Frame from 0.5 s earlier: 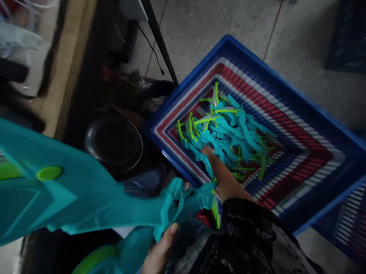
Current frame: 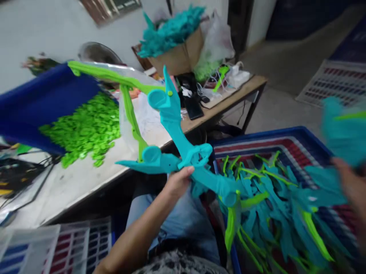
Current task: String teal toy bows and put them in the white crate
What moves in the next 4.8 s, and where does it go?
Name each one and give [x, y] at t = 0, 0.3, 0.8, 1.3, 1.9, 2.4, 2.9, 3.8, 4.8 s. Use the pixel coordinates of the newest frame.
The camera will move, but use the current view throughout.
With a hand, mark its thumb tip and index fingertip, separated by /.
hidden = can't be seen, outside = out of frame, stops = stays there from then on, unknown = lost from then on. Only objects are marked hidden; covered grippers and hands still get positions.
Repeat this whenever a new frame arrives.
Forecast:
teal toy bow with green tips: [196, 156] outside outside outside outside [144, 202] [141, 188] [146, 185] [144, 186]
teal toy bow with green tips: [183, 167] outside outside [2, 205] outside [141, 213] [152, 214] [150, 212] [146, 207]
teal toy bow with green tips: hidden hidden [158, 220] [154, 232] stops
left hand: [193, 165]/[197, 155] outside outside outside outside [157, 209]/[155, 195] [156, 183]/[155, 177] [138, 182]/[142, 179] [147, 181]/[145, 176]

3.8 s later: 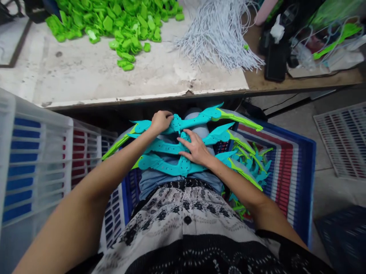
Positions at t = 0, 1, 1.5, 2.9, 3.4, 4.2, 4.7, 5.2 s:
teal toy bow with green tips: [176, 123] [174, 123] [171, 123] [179, 119] [178, 120] [177, 119] [176, 119] [183, 115]
teal toy bow with green tips: [183, 148] [180, 140] stops
small green plastic cap: hidden hidden hidden [179, 82] [179, 116] [179, 116] [177, 118] [187, 112]
left hand: [171, 116]/[172, 115] [182, 120]/[177, 114] [179, 119]/[175, 112] [181, 113]/[180, 114] [182, 109]/[181, 113] [181, 114]/[179, 113] [178, 112]/[174, 108] [238, 124]/[237, 123]
right hand: [179, 152]/[178, 138] [173, 136]/[175, 131] [120, 54]/[118, 41] [177, 89]/[176, 84] [179, 121]/[178, 119] [176, 122]/[177, 108] [236, 67]/[231, 67] [267, 128]/[266, 129]

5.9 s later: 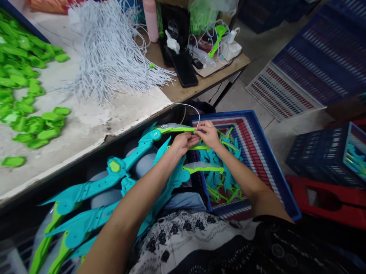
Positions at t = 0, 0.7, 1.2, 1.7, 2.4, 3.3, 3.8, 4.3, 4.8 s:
teal toy bow with green tips: [116, 168] [116, 167] [112, 170] [123, 166] [126, 157] [122, 159] [122, 164] [116, 175] [123, 170]
white bow string: [193, 107] [193, 106] [186, 139] [162, 159] [82, 226] [75, 201] [79, 205] [58, 221] [77, 202]
left hand: [193, 136]/[195, 132] [197, 134]/[198, 132] [172, 154]/[171, 156] unknown
right hand: [196, 130]/[195, 132] [196, 130]/[194, 130] [194, 133]/[196, 113] [199, 130]/[197, 120] [103, 174]/[88, 170] [105, 175]/[92, 172] [109, 176]/[97, 172] outside outside

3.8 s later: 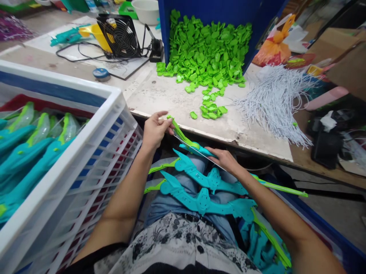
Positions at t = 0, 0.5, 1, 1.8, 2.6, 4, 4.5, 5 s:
teal toy bow with green tips: [220, 158] [211, 162] [220, 164] [220, 166] [222, 170] [224, 156] [225, 156] [231, 157]
white bow string: [217, 164] [211, 163] [218, 162] [242, 170] [244, 174] hidden hidden hidden
small green plastic cap: hidden hidden hidden hidden hidden hidden [227, 116] [233, 128]
left hand: [174, 119]/[169, 115] [167, 132]/[164, 129] [167, 136]/[167, 135] [165, 126]/[164, 127] [169, 131]/[168, 129] [215, 157]/[216, 146] [217, 155]/[215, 149] [224, 159]/[219, 156]
right hand: [209, 157]/[204, 148] [171, 131]/[169, 128] [190, 94]/[189, 99] [167, 126]/[164, 126] [170, 127]/[166, 129] [222, 119]/[221, 117] [230, 117]/[227, 121] [230, 128]/[232, 127]

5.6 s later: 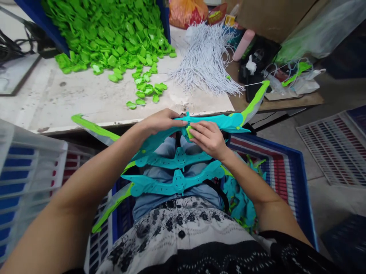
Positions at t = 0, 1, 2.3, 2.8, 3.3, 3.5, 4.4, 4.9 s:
teal toy bow with green tips: [188, 123] [196, 127] outside outside hidden hidden hidden hidden
teal toy bow with green tips: [181, 158] [181, 158] [181, 158] [181, 158] [174, 153] [171, 153] [172, 141] [178, 145]
white bow string: [240, 88] [242, 58] hidden outside hidden hidden hidden hidden
small green plastic cap: [189, 132] [195, 129] outside outside hidden hidden hidden hidden
left hand: [187, 125]/[183, 125] [198, 130]/[192, 125] outside outside [93, 232]/[103, 212] [158, 175]/[158, 162] [172, 145]/[172, 140] [178, 139]/[176, 140]
right hand: [192, 141]/[187, 132] [195, 133]/[196, 132] [146, 155]/[151, 148] [164, 162]/[164, 156] [177, 160]/[173, 152] [163, 127]/[161, 126] [178, 109]/[171, 109] [176, 113]/[172, 114]

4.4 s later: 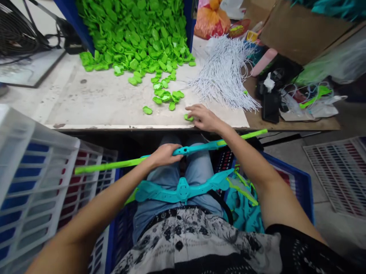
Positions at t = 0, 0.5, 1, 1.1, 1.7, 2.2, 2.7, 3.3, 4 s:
teal toy bow with green tips: [183, 151] [188, 156] [189, 155] [188, 155] [189, 155] [186, 152] stops
small green plastic cap: [188, 117] [190, 123] [190, 158] [190, 158] [189, 163] hidden hidden hidden hidden
small green plastic cap: hidden hidden hidden hidden hidden [172, 105] [184, 116] [186, 152] [186, 153]
left hand: [183, 156]/[183, 150] [190, 150]/[187, 150] [192, 151]/[190, 153] [192, 152]/[190, 154] [192, 158]/[188, 153] [188, 157]/[193, 150] [186, 153]/[183, 139] [188, 139]/[186, 147] [189, 148]/[187, 148]
right hand: [194, 121]/[187, 119] [191, 124]/[187, 124] [191, 164]/[188, 159] [190, 163]/[187, 158] [189, 163]/[190, 148] [168, 106]/[171, 107] [188, 116]/[186, 114] [188, 156]/[184, 154] [186, 156]/[185, 142]

